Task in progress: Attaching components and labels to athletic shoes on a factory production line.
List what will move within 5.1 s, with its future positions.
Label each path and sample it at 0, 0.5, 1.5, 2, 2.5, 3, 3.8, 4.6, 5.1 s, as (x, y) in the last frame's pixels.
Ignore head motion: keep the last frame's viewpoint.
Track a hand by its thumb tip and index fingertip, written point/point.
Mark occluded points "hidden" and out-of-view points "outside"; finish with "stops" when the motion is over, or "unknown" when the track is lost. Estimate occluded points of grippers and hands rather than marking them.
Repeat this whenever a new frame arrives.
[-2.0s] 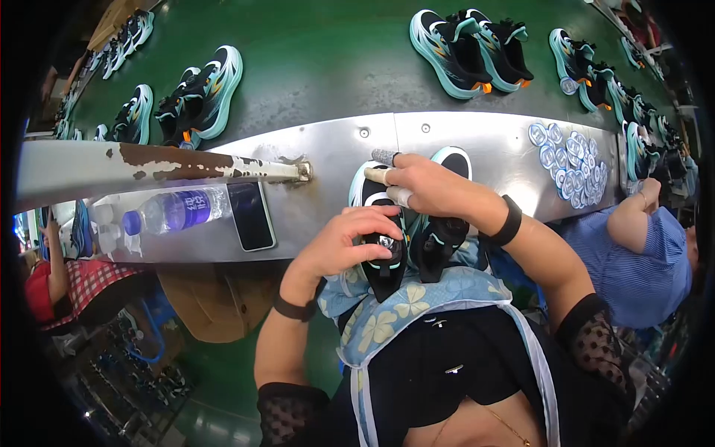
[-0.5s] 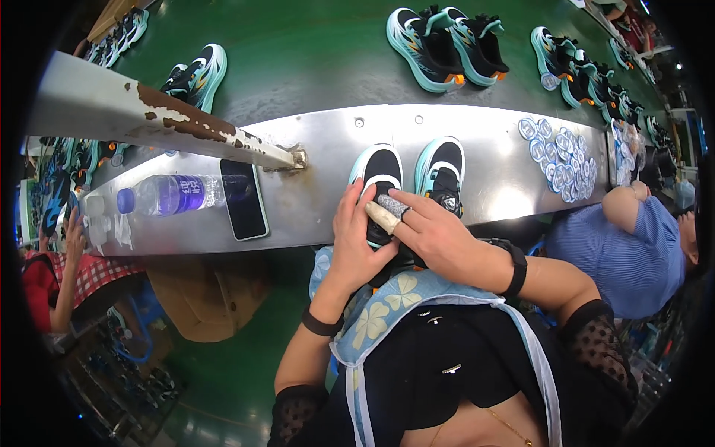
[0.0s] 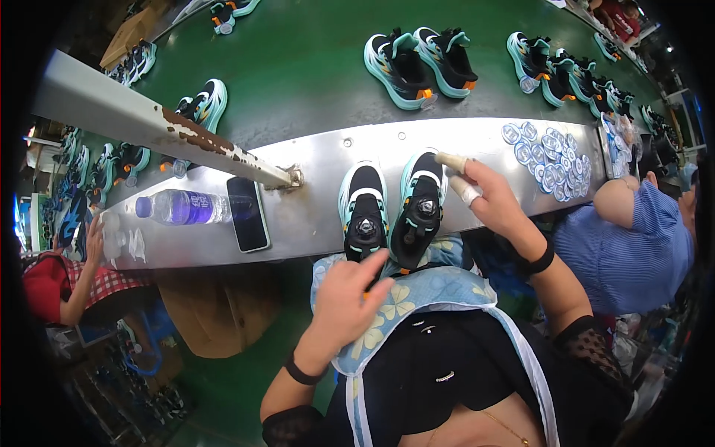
black and mint sneaker, left foot: (364, 212) (314, 140) (253, 99) stops
black and mint sneaker, right foot: (419, 210) (367, 128) (297, 78) stops
black and mint sneaker, left foot: (399, 70) (399, 70) (384, 168) (378, 181) (378, 181) (378, 181) (383, 183) (383, 209) (384, 213)
black and mint sneaker, right foot: (446, 63) (446, 63) (432, 182) (418, 202) (433, 200) (429, 194) (426, 213) (430, 209) (435, 209)
left hand: (392, 289)/(384, 256) (363, 166)/(348, 157) (357, 245)/(372, 220) (422, 264)/(425, 267) (420, 230)/(429, 237) (420, 228)/(425, 235) (365, 193)/(368, 199) (387, 252)/(388, 235) (399, 230)/(405, 217)
right hand: (454, 191)/(442, 162) (469, 170)/(460, 143) (424, 267)/(419, 252) (425, 223)/(395, 192) (445, 223)/(424, 198) (433, 220)/(438, 197) (405, 192)/(374, 174) (456, 222)/(432, 204) (439, 225)/(449, 209)

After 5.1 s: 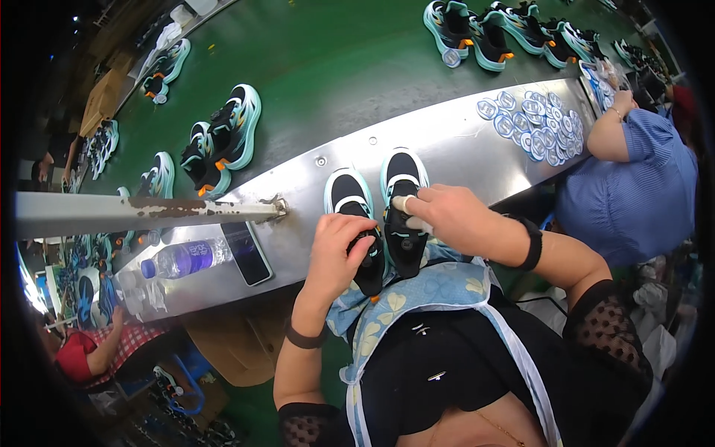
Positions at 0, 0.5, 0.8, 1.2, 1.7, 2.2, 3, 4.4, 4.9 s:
black and mint sneaker, left foot: (355, 229) (360, 226) (365, 224) (367, 223) (369, 213) (369, 213) (369, 213) (375, 224) (365, 226)
black and mint sneaker, right foot: (404, 212) (409, 211) (413, 208) (414, 208) (416, 199) (421, 196) (423, 196) (411, 204) (411, 204)
left hand: (372, 242)/(375, 228) (364, 241)/(369, 221) (371, 240)/(373, 218) (375, 239)/(374, 218) (414, 223)/(430, 228) (427, 224)/(435, 224) (430, 221)/(439, 219) (390, 230)/(382, 208) (386, 246)/(381, 209)
right hand: (410, 229)/(416, 211) (412, 221)/(414, 202) (419, 225)/(423, 205) (421, 221)/(424, 205) (423, 187)/(413, 179) (426, 211)/(418, 194) (436, 216)/(423, 200) (392, 192)/(368, 180) (389, 195)/(375, 190)

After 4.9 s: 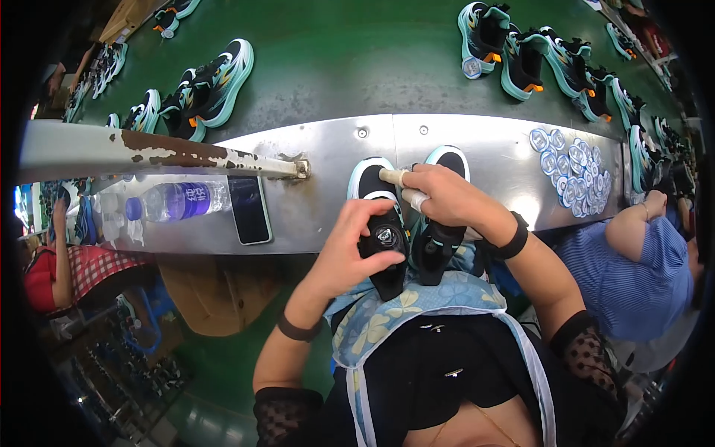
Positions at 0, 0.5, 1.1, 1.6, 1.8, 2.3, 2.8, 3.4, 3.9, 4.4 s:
black and mint sneaker, left foot: (380, 227) (374, 229) (370, 234) (369, 229) (369, 232) (362, 226) (362, 224) (363, 225) (368, 227) (369, 199)
black and mint sneaker, right foot: (440, 218) (440, 218) (440, 218) (440, 218) (440, 218) (440, 218) (440, 218) (440, 218) (440, 218) (422, 202)
left hand: (396, 255)/(403, 214) (396, 255)/(394, 218) (375, 258)/(385, 235) (384, 248)/(376, 229) (374, 259)/(386, 241) (396, 265)/(359, 203) (389, 259)/(361, 204) (387, 259)/(360, 204) (386, 279)/(359, 229) (420, 249)/(408, 240)
right hand: (412, 196)/(398, 185) (409, 197)/(384, 179) (404, 200)/(379, 181) (403, 198)/(379, 176) (400, 201)/(377, 182) (369, 252)/(367, 224) (369, 252)/(363, 229) (383, 256)/(363, 230) (428, 232)/(402, 201) (453, 212)/(446, 188)

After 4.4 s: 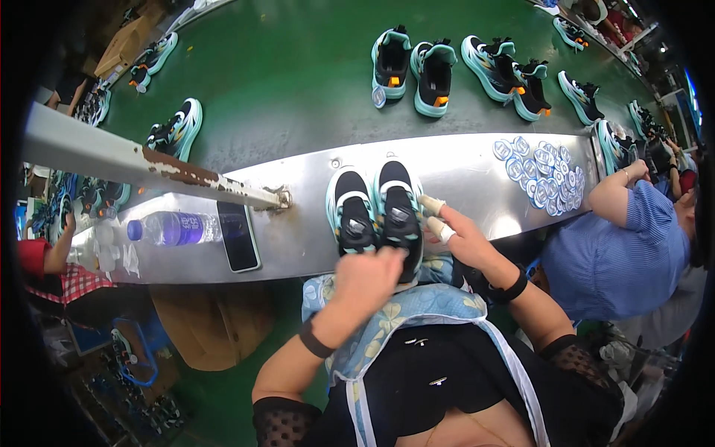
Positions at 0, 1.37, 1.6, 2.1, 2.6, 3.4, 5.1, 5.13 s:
black and mint sneaker, left foot: (353, 218) (221, 116) stops
black and mint sneaker, right foot: (399, 215) (249, 78) stops
black and mint sneaker, left foot: (390, 64) (390, 64) (390, 64) (390, 64) (390, 64) (363, 205) (366, 244) (364, 242)
black and mint sneaker, right foot: (432, 78) (404, 214) (403, 220) (408, 227) (402, 232) (405, 249) (410, 236) (410, 235)
left hand: (402, 259)/(391, 253) (347, 238)/(332, 215) (388, 273)/(392, 260) (387, 263)/(392, 259) (404, 257)/(406, 270) (340, 206)/(336, 209) (382, 245)/(378, 231) (381, 241)/(376, 226)
right hand: (431, 224)/(423, 204) (407, 284)/(386, 263) (448, 223)/(427, 198) (432, 247)/(406, 233) (417, 250)/(401, 226) (381, 209)/(351, 195) (417, 247)/(414, 227) (417, 248)/(413, 227)

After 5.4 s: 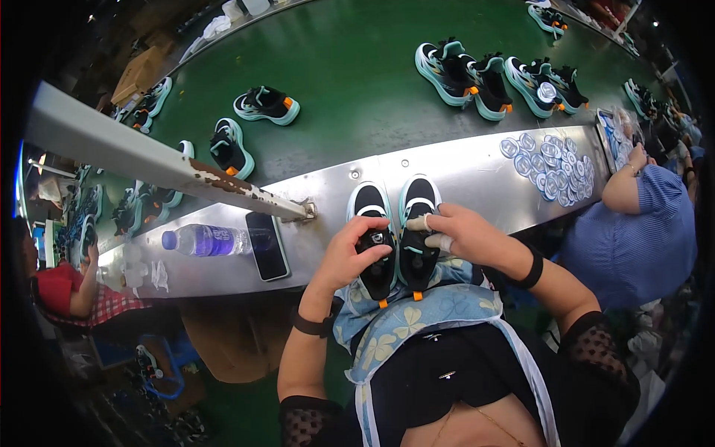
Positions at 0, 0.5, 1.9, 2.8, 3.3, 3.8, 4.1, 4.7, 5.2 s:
black and mint sneaker, left foot: (373, 240) (376, 242) (377, 243) (376, 245) (374, 251) (376, 241) (374, 238) (375, 236) (286, 118)
black and mint sneaker, right foot: (419, 232) (420, 234) (410, 226) (410, 226) (410, 226) (410, 226) (410, 226) (419, 231) (326, 109)
left hand: (385, 249)/(386, 225) (388, 250)/(387, 231) (389, 254)/(395, 226) (387, 258)/(388, 220) (382, 276)/(387, 238) (397, 275)/(355, 235) (395, 271)/(356, 234) (420, 296)/(422, 264) (332, 138)/(321, 130)
right hand: (425, 251)/(425, 232) (418, 242)/(426, 224) (386, 210)/(382, 198) (388, 215)/(383, 198) (390, 216)/(388, 203) (383, 268)/(371, 246) (382, 258)/(375, 241) (423, 236)/(416, 215) (460, 164)/(454, 147)

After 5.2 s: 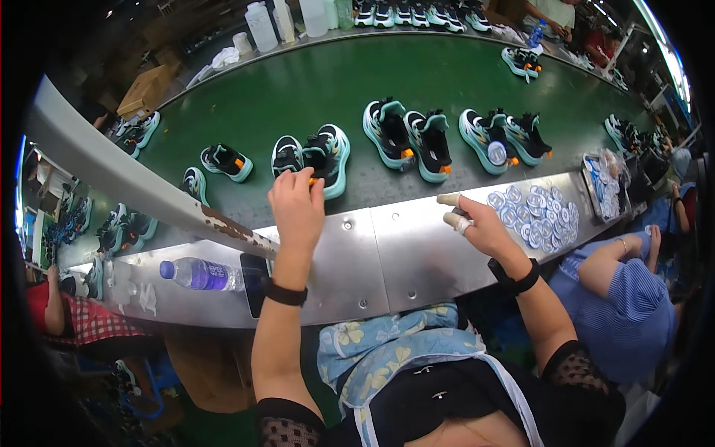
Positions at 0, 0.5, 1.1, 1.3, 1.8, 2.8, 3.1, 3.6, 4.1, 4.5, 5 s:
black and mint sneaker, left foot: (287, 165) (276, 180) stops
black and mint sneaker, left foot: (388, 133) (390, 135) (357, 262) (365, 265) stops
black and mint sneaker, right foot: (429, 145) (425, 136) (398, 273) (402, 283) (400, 277) (416, 274) (418, 273) (421, 270) stops
left hand: (328, 189)/(319, 181) (383, 297)/(370, 273) (348, 280)/(335, 262) (359, 307)/(356, 293) (406, 325)/(409, 320) (421, 301)/(428, 307) (422, 301)/(430, 311) (426, 300)/(434, 309) (427, 301)/(435, 311) (431, 299)/(439, 310) (431, 297)/(440, 304)
right hand: (447, 218)/(443, 201) (409, 168)/(408, 141) (392, 341)/(371, 315) (437, 290)/(423, 279) (419, 289)/(384, 273) (429, 298)/(424, 281) (430, 298)/(428, 278) (431, 287)/(427, 267) (432, 295)/(424, 272) (434, 291)/(427, 269) (429, 288)/(429, 266)

